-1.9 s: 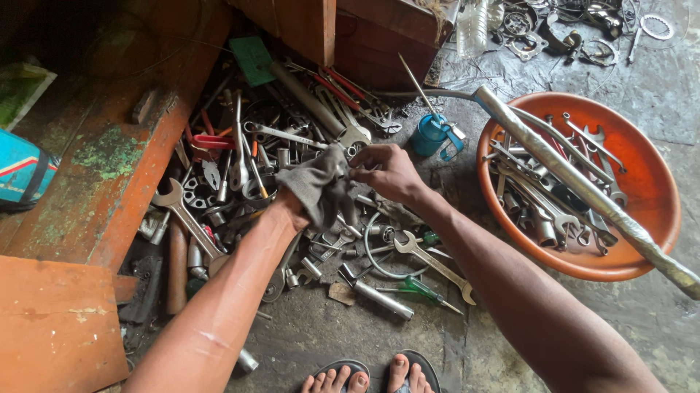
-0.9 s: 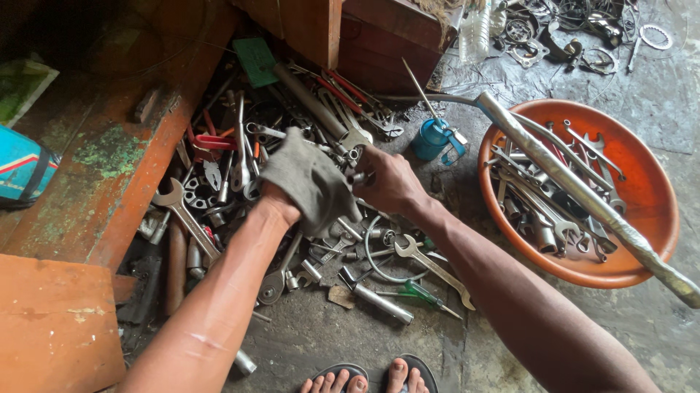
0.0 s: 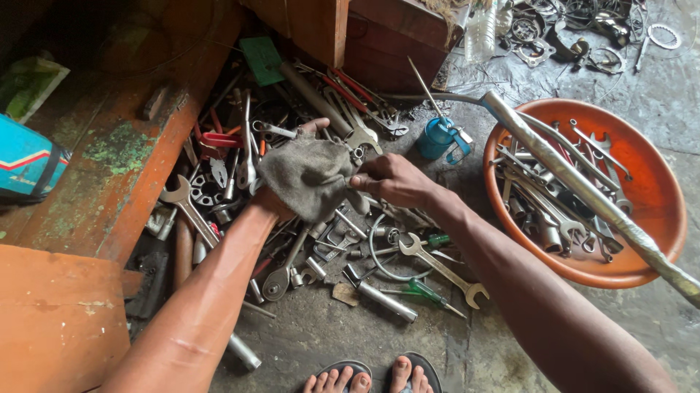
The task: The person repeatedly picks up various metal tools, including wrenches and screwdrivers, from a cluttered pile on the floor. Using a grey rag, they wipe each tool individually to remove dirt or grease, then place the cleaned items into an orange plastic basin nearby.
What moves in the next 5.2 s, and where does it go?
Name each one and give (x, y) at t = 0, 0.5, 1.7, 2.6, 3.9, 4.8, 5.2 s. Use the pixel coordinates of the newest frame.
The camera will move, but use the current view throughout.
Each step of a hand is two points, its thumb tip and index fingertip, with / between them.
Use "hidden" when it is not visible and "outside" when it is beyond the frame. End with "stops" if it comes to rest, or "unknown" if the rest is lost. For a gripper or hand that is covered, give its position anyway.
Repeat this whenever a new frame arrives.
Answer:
grey rag: (308, 177) (312, 170) (300, 176) (315, 174) (297, 165) (272, 170) (289, 179)
short steel socket: (357, 180) (360, 156) (346, 175) (358, 177) hidden hidden hidden
slim steel socket: (371, 203) (371, 203) (371, 203) (371, 203) (371, 203) (362, 202) (360, 157)
left hand: (343, 179)/(341, 168) (364, 169)/(341, 173) (305, 144)/(322, 146) (364, 183)/(355, 158) (290, 127)/(313, 135) (246, 139)/(275, 138) (327, 186)/(314, 176)
right hand: (352, 181)/(365, 192) (363, 153)/(371, 186) (349, 175)/(346, 165) (366, 162)/(364, 188) (521, 161)/(525, 176) (374, 210)/(381, 209) (363, 165)/(366, 171)

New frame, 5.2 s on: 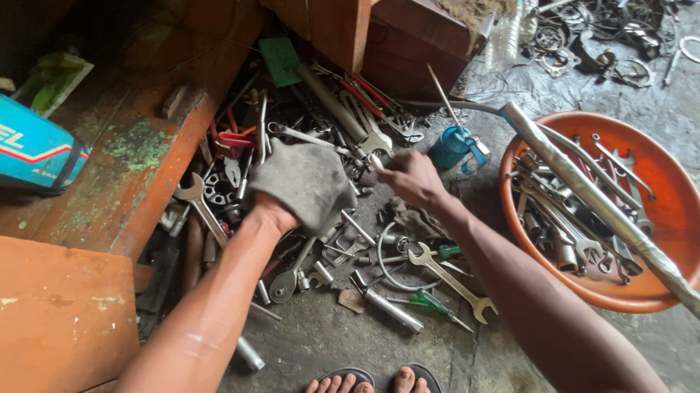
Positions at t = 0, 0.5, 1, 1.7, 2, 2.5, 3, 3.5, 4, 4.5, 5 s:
grey rag: (304, 182) (337, 187) (331, 202) (328, 187) (333, 197) (323, 184) (324, 183) (317, 181) (316, 180) (305, 180) (322, 178)
slim steel socket: (376, 164) (345, 177) (313, 190) (343, 179) (358, 173) (374, 166) (377, 181) (513, 161) hidden hidden hidden
large double open-ended wrench: (452, 282) (452, 282) (452, 282) (452, 282) (452, 282) (452, 282) (452, 282) (452, 282) (452, 282) (461, 278) (424, 220)
left hand: (342, 191)/(329, 180) (336, 147)/(345, 174) (311, 167)/(321, 172) (307, 151)/(333, 170) (312, 151)/(326, 170) (331, 159)/(333, 161) (331, 155)/(337, 171) (309, 138)/(325, 148) (293, 145)/(315, 149) (275, 145)/(304, 144) (363, 163)/(354, 183)
right hand: (377, 171)/(381, 177) (356, 211)/(357, 185) (384, 190)/(388, 191) (365, 186)/(366, 160) (371, 167)/(361, 163) (372, 168)/(370, 167) (383, 162)/(386, 182) (513, 144)/(524, 165) (434, 227)/(441, 220) (422, 242)/(419, 240) (427, 172)/(421, 172)

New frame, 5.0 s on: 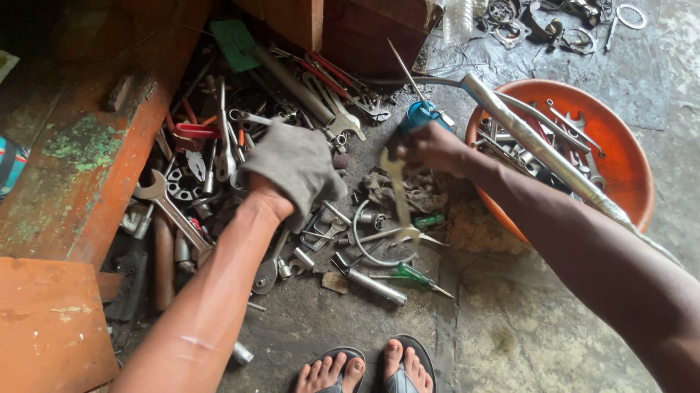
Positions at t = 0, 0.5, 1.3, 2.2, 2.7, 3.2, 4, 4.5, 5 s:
grey rag: (295, 167) (349, 173) (296, 167) (274, 140) (317, 180) (301, 156) (335, 172) (322, 164) (352, 161)
large double open-ended wrench: (399, 196) (330, 184) (309, 189) (295, 166) (339, 188) (312, 157) (338, 161) (340, 165) (370, 183)
left hand: (336, 148)/(329, 170) (299, 112)/(336, 138) (257, 118)/(281, 131) (229, 95)/(247, 106) (299, 156)/(302, 172) (273, 133)/(300, 130) (339, 168)/(352, 168) (262, 133)/(282, 142) (351, 159)/(350, 175)
right hand: (401, 153)/(395, 154) (329, 124)/(335, 131) (325, 192)/(320, 199) (312, 168)/(313, 182) (374, 177)/(376, 192) (356, 177)/(354, 181) (347, 183)/(352, 196) (355, 190)/(349, 196) (360, 186)/(363, 194)

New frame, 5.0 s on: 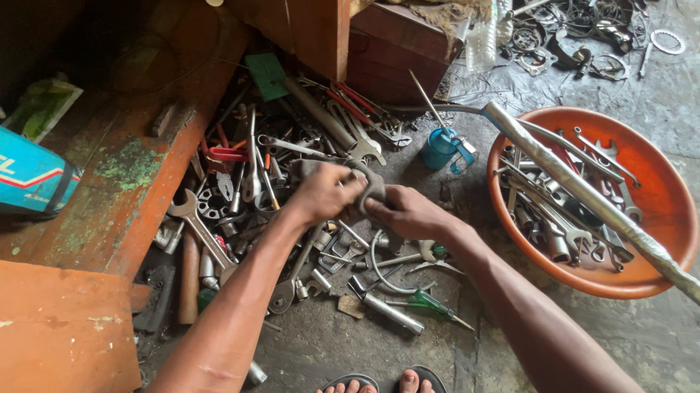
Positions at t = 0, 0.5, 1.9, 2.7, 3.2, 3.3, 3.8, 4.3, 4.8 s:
grey rag: (361, 182) (359, 187) (358, 179) (371, 179) (399, 193) (363, 168) (392, 193) (345, 199) (326, 184)
large double open-ended wrench: (377, 204) (343, 179) (346, 208) (358, 207) (379, 178) (428, 170) (543, 197) stops
left hand: (360, 180)/(359, 195) (327, 152)/(323, 173) (339, 226)/(343, 214) (361, 218)/(360, 220) (391, 161)/(392, 168) (441, 149)/(440, 154) (418, 159)/(416, 162) (316, 156)/(328, 169) (318, 174)/(332, 184)
right hand: (368, 206)/(372, 214) (391, 194)/(395, 202) (376, 208)/(373, 205) (390, 176)/(383, 190) (401, 191)/(404, 213) (385, 202)/(389, 213) (392, 196)/(390, 198) (390, 168)/(389, 159) (391, 249)/(393, 239)

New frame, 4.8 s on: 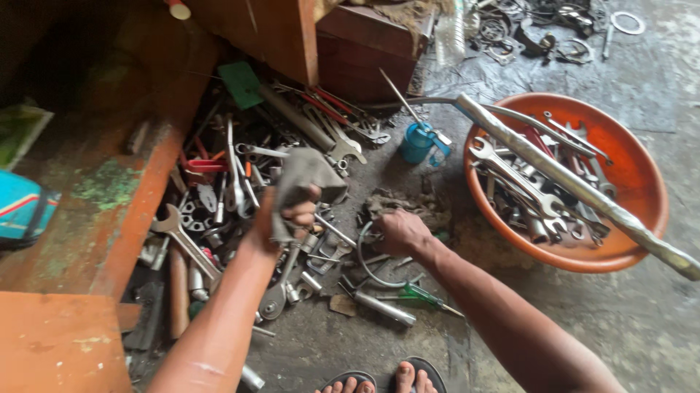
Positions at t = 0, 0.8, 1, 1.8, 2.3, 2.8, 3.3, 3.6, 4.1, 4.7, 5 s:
grey rag: (305, 186) (308, 202) (310, 201) (309, 213) (312, 170) (323, 189) (335, 198) (324, 200) (329, 187) (338, 209) (337, 206)
small chrome socket: (368, 236) (364, 232) (363, 231) (362, 144) (382, 108) (366, 129) (357, 152) (352, 165) (345, 183) (351, 188) (355, 181)
left hand: (296, 176)/(311, 186) (298, 200)/(311, 207) (297, 200)/(308, 208) (286, 227)/(303, 192) (243, 154)/(298, 145) (309, 170)/(331, 174) (323, 165)/(336, 170) (319, 165)/(334, 173) (326, 182)/(329, 178) (329, 192)/(335, 189) (326, 186)/(334, 187)
right hand: (377, 245)/(378, 235) (367, 254)/(371, 243) (366, 236)/(366, 231) (367, 154)/(363, 147) (388, 118)/(382, 117) (368, 140)/(371, 138) (355, 174)/(361, 151) (345, 194)/(346, 185) (346, 181)/(352, 183) (349, 188)/(352, 186) (342, 188)/(351, 185)

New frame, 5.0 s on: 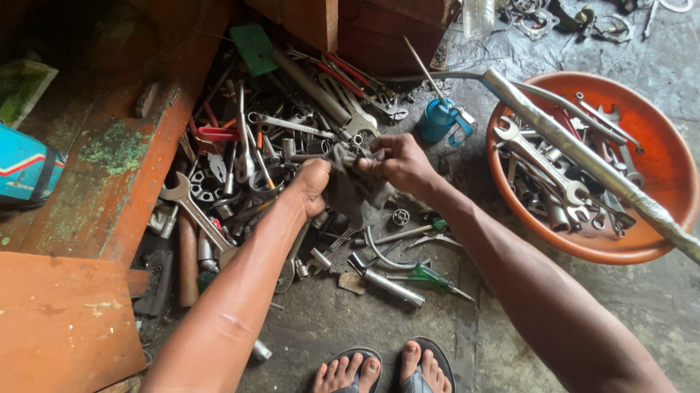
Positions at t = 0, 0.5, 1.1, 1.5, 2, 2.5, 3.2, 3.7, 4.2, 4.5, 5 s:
grey rag: (352, 183) (349, 179) (343, 177) (323, 166) (331, 169) (337, 176) (319, 172) (324, 173) (318, 172) (313, 171) (314, 168)
small chrome socket: (373, 157) (359, 162) (350, 163) (359, 169) (362, 177) (357, 173) (352, 171) (351, 167) (373, 165) hidden hidden
left hand: (341, 162)/(350, 163) (338, 171)/(350, 155) (337, 169)/(340, 156) (299, 143)/(315, 141) (308, 147)/(331, 146) (322, 158)/(339, 158) (286, 148)/(318, 152) (301, 148)/(327, 148) (286, 142)/(306, 144) (270, 143)/(300, 145) (276, 146)/(298, 141)
right hand: (359, 164)/(368, 162) (372, 153)/(364, 150) (351, 165)/(350, 158) (367, 154)/(372, 155) (361, 184)/(357, 169) (354, 166)/(353, 162) (348, 181)/(342, 164) (350, 166)/(351, 154) (377, 174)/(359, 158) (486, 137)/(476, 128) (426, 184)/(420, 164)

